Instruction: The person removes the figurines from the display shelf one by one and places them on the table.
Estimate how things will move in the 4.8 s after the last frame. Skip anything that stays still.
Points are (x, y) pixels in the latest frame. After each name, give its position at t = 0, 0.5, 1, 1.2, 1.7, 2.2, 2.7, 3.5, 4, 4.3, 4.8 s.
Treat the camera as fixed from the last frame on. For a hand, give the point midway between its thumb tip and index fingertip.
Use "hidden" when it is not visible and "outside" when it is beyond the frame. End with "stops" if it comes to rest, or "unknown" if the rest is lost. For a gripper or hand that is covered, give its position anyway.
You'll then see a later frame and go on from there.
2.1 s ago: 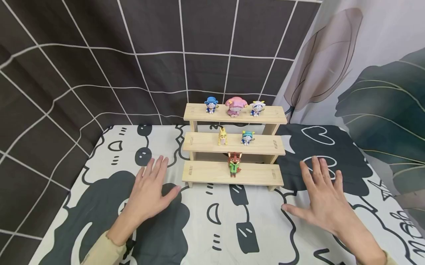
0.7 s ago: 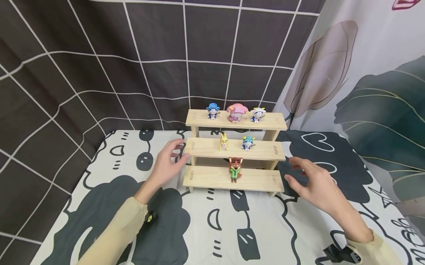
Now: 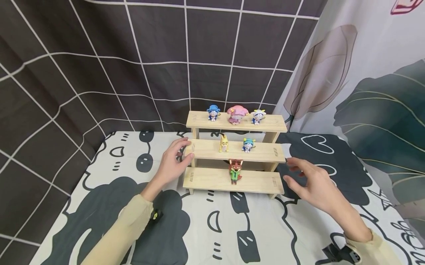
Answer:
right hand: (290, 170) (290, 160) (286, 147) (285, 141) (281, 129) (276, 121) (271, 115) (266, 114) (263, 115) stops

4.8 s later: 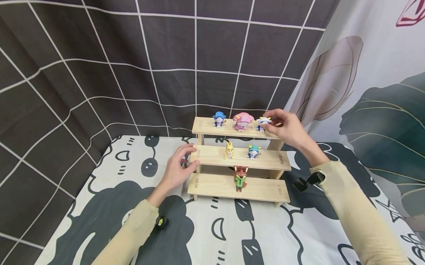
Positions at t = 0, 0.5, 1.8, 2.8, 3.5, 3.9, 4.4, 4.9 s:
white and blue figurine with yellow horns: (263, 124) (264, 123) (265, 133) (252, 150) (245, 159) (241, 164) (235, 172) (227, 181)
right hand: (267, 123) (267, 122) (268, 132) (256, 149) (249, 159) (244, 165) (238, 172) (230, 181)

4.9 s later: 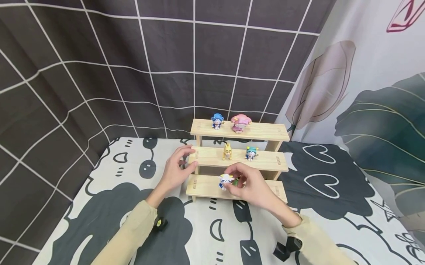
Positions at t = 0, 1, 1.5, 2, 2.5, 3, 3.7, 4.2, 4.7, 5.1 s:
white and blue figurine with yellow horns: (226, 181) (211, 201) (204, 212) (197, 220) (192, 223) (191, 223) (189, 224) stops
right hand: (228, 182) (213, 204) (205, 214) (199, 222) (196, 226) (193, 226) (191, 226) stops

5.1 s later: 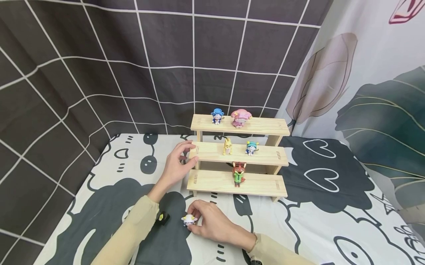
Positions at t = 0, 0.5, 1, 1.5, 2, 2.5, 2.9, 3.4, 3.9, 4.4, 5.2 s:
right hand: (191, 223) (191, 223) (203, 210) (214, 198) (232, 174) (248, 152) (252, 144) (255, 133) (255, 124) (252, 119) (247, 117)

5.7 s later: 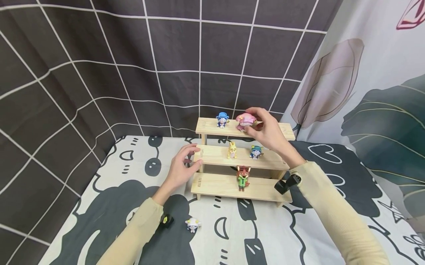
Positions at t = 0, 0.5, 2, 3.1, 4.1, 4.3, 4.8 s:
pink hooded figurine: (246, 121) (246, 121) (245, 125) (245, 138) (243, 151) (242, 154) (240, 161)
right hand: (250, 121) (249, 121) (248, 125) (248, 138) (246, 151) (245, 154) (242, 161)

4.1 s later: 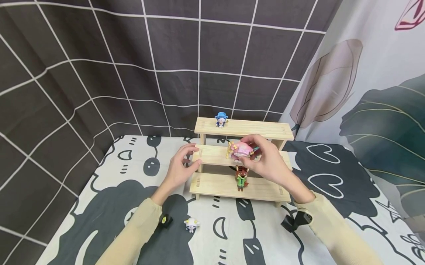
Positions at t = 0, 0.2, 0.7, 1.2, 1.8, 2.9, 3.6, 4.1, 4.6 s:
pink hooded figurine: (242, 151) (241, 154) (239, 161) (234, 169) (230, 177) (224, 195) (220, 206) (216, 213) (214, 219)
right hand: (245, 151) (244, 154) (241, 161) (236, 170) (232, 179) (227, 197) (222, 208) (218, 216) (215, 221)

